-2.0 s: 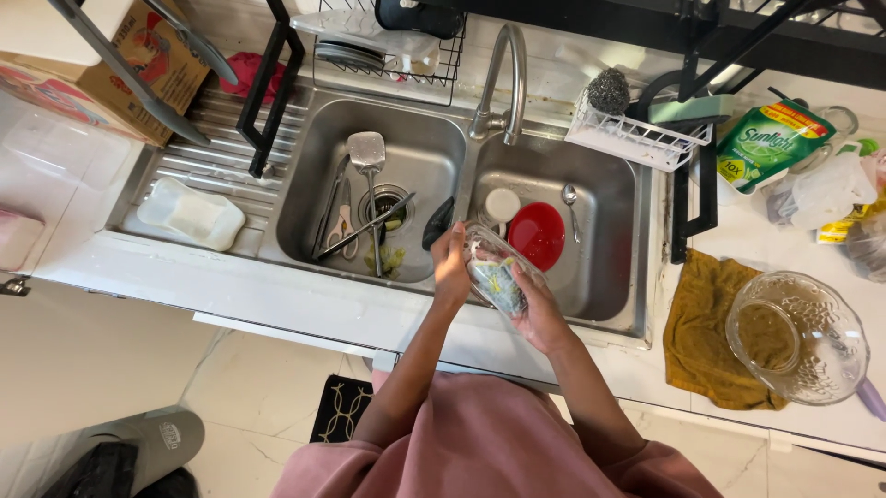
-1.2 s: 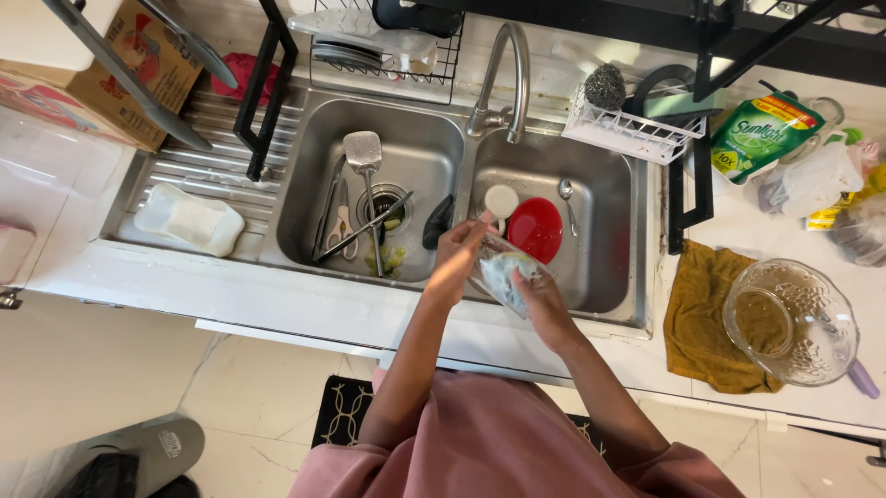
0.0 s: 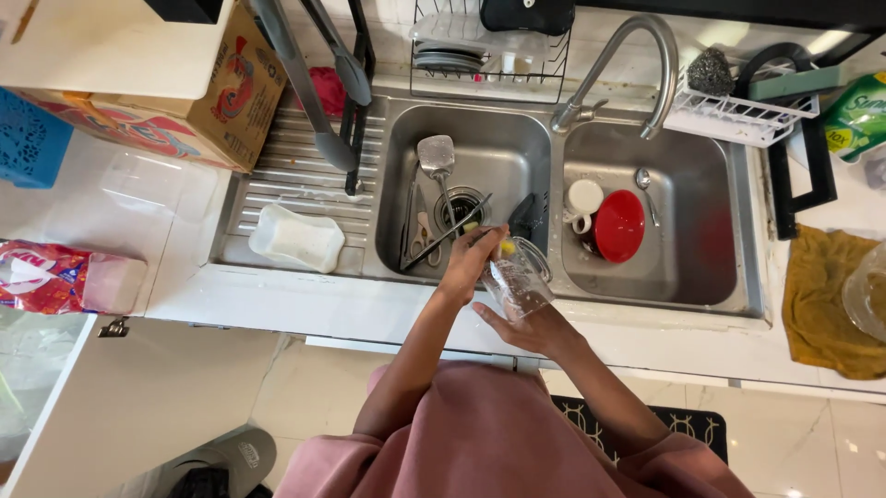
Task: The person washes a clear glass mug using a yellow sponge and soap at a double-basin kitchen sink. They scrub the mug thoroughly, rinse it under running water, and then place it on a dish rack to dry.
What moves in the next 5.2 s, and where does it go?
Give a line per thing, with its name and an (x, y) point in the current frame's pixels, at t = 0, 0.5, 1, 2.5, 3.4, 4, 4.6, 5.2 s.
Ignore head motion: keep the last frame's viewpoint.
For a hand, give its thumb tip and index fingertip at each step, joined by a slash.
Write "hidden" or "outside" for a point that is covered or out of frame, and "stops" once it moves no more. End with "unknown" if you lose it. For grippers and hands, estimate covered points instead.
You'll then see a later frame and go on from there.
clear glass mug: (515, 279) (517, 281) (522, 284) (510, 269) (508, 260) (516, 261) (516, 269) (513, 270)
left hand: (502, 230)/(507, 237) (503, 227)/(505, 240) (499, 229)/(509, 237) (481, 221)/(496, 229) (471, 212)/(492, 215) (487, 215)/(501, 223) (484, 219)/(499, 231) (491, 226)/(506, 230)
right hand: (476, 312)/(485, 271) (471, 315)/(481, 279) (484, 320)/(487, 285) (505, 279)/(495, 255) (494, 270)/(502, 250) (523, 265)/(509, 254) (526, 279)/(512, 267) (530, 267)/(517, 258)

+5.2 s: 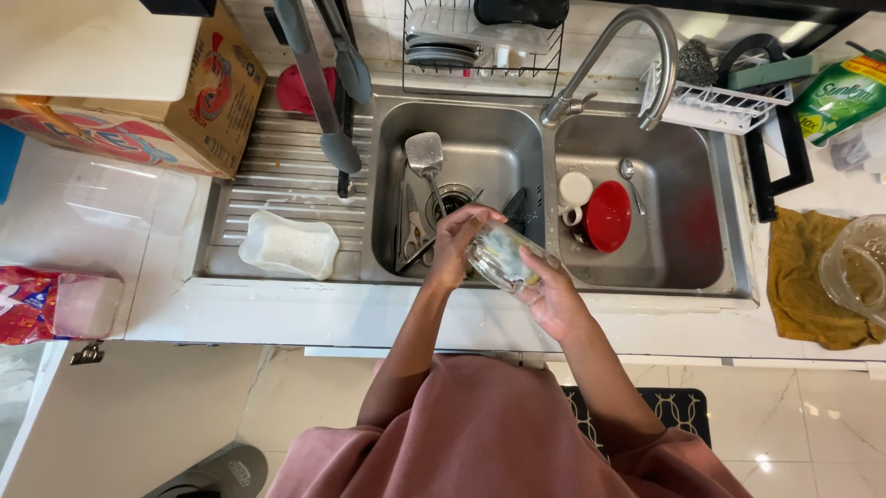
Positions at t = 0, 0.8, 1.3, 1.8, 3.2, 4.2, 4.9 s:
clear glass mug: (507, 259) (527, 265) (572, 256) (626, 256) (674, 257) (636, 219) (645, 253)
yellow and green sponge: (507, 257) (519, 257) (568, 250) (624, 256) (670, 246) (731, 258) (655, 205)
left hand: (482, 215)/(497, 219) (515, 222)/(516, 224) (555, 215)/(557, 210) (593, 213)/(607, 211) (659, 205)/(652, 216) (624, 199)/(627, 198) (626, 213)/(622, 210)
right hand: (523, 254)/(507, 246) (553, 245)/(527, 244) (593, 252)/(573, 238) (640, 261)/(622, 246) (707, 236)/(666, 233) (750, 248)/(723, 240) (665, 218)/(643, 209)

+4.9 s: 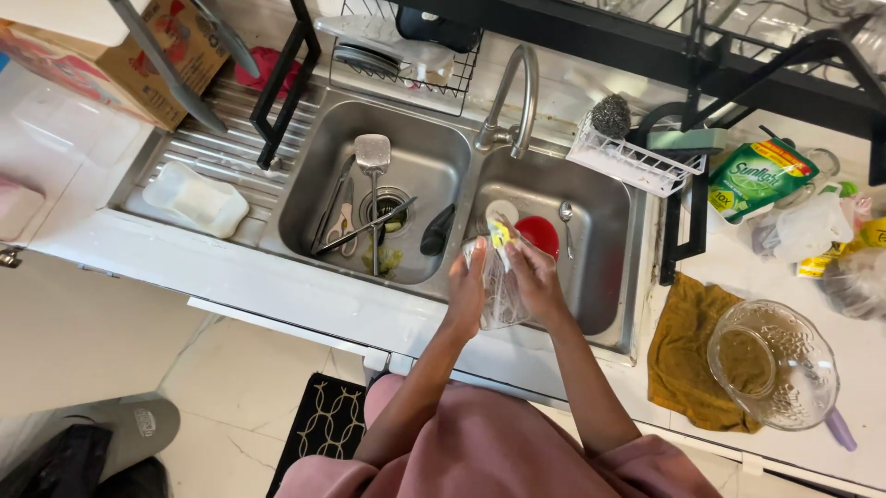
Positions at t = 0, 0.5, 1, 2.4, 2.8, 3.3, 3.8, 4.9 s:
clear glass mug: (496, 285) (423, 265) (360, 242) (317, 258) (319, 252) (326, 260) (356, 253) (410, 261)
yellow and green sponge: (500, 239) (421, 270) (338, 272) (372, 263) (378, 249) (386, 232) (328, 247) (400, 259)
left hand: (476, 244)/(487, 241) (395, 229)/(424, 230) (325, 211)/(357, 208) (299, 212)/(334, 233) (286, 203)/(344, 228) (310, 216)/(346, 237) (338, 215)/(350, 247) (389, 221)/(421, 256)
right hand: (503, 253)/(492, 242) (437, 272)/(428, 253) (355, 279)/(334, 253) (359, 255)/(358, 244) (362, 255)/(360, 244) (383, 238)/(398, 242) (322, 263)/(323, 226) (383, 285)/(387, 240)

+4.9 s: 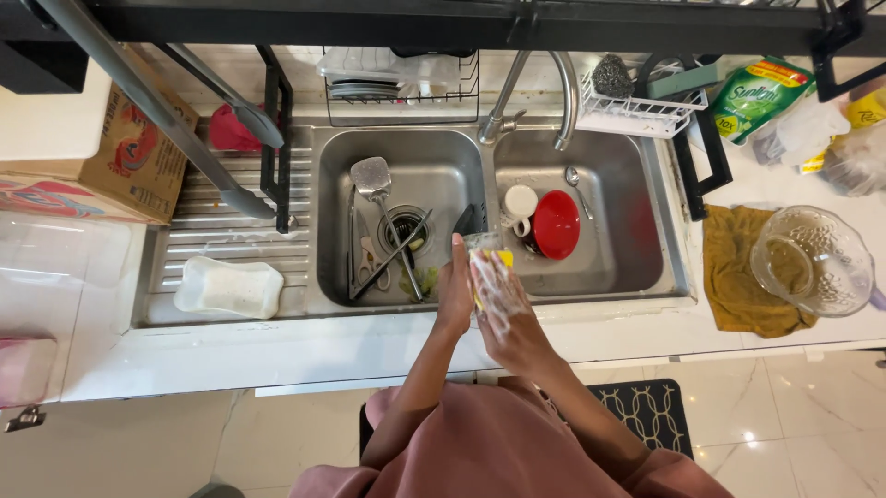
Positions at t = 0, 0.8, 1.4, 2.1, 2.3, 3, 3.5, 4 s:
clear glass mug: (485, 271) (577, 276) (587, 261) (622, 265) (620, 266) (652, 264) (645, 256) (623, 250)
yellow and green sponge: (491, 273) (605, 252) (668, 260) (641, 263) (651, 251) (630, 282) (643, 267) (609, 243)
left hand: (456, 238)/(489, 264) (556, 245)/(575, 239) (526, 235)/(609, 234) (611, 225)/(606, 238) (635, 243)/(620, 237) (683, 269)/(644, 231) (674, 258)/(635, 227) (650, 236)/(614, 219)
right hand: (480, 303)/(475, 258) (602, 270)/(598, 231) (699, 251)/(668, 242) (626, 266)/(615, 259) (646, 238)/(629, 240) (629, 226)/(618, 241) (652, 220)/(632, 222) (631, 234)/(607, 233)

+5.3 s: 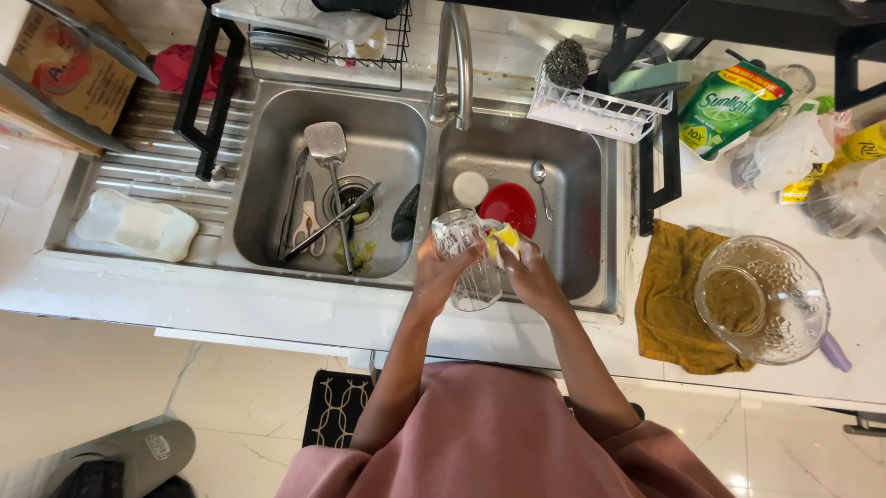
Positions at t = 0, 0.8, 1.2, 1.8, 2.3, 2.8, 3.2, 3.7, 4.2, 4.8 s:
clear glass mug: (467, 257) (461, 269) (472, 270) (439, 258) (379, 268) (326, 249) (314, 262) (298, 254) (268, 243) (276, 243)
yellow and green sponge: (503, 242) (474, 251) (476, 232) (480, 224) (412, 238) (358, 249) (318, 208) (281, 236) (267, 249) (310, 274)
left hand: (479, 248)/(470, 227) (488, 267)/(461, 239) (495, 278)/(459, 236) (463, 264)/(428, 218) (391, 250)/(383, 229) (313, 232)/(327, 222) (274, 236)/(322, 227) (256, 228)/(307, 216) (219, 221)/(274, 199) (227, 235)/(262, 209)
right hand: (501, 246)/(494, 250) (471, 256)/(458, 229) (478, 244)/(469, 228) (496, 217)/(487, 217) (412, 252)/(417, 225) (354, 254)/(362, 247) (319, 223)/(323, 201) (290, 253)/(282, 215) (267, 262)/(279, 216) (331, 255)/(318, 244)

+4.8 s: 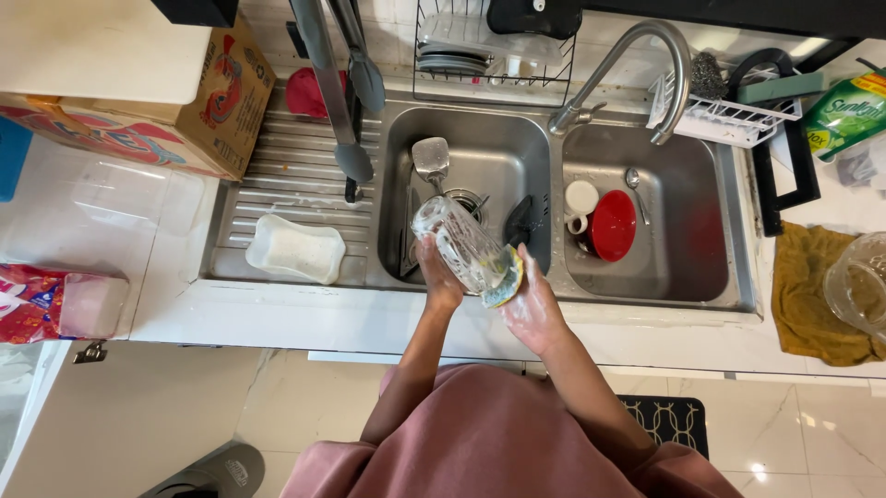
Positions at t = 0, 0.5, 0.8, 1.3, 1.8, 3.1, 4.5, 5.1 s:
clear glass mug: (461, 246) (504, 230) (506, 227) (470, 242) (477, 252) (491, 271) (639, 234) (665, 231)
yellow and green sponge: (501, 277) (541, 253) (533, 271) (554, 254) (489, 239) (512, 235) (669, 254) (702, 247)
left hand: (422, 238)/(441, 213) (450, 230)/(449, 220) (481, 227)/(504, 234) (430, 207)/(471, 212) (445, 213)/(478, 236) (523, 270)/(500, 267) (638, 228)/(630, 208) (656, 222)/(626, 217)
right hand: (529, 257)/(506, 247) (537, 251)/(532, 246) (514, 266)/(515, 259) (546, 246)/(530, 241) (483, 259)/(483, 214) (510, 242)/(497, 221) (655, 247)/(645, 238) (686, 253)/(678, 251)

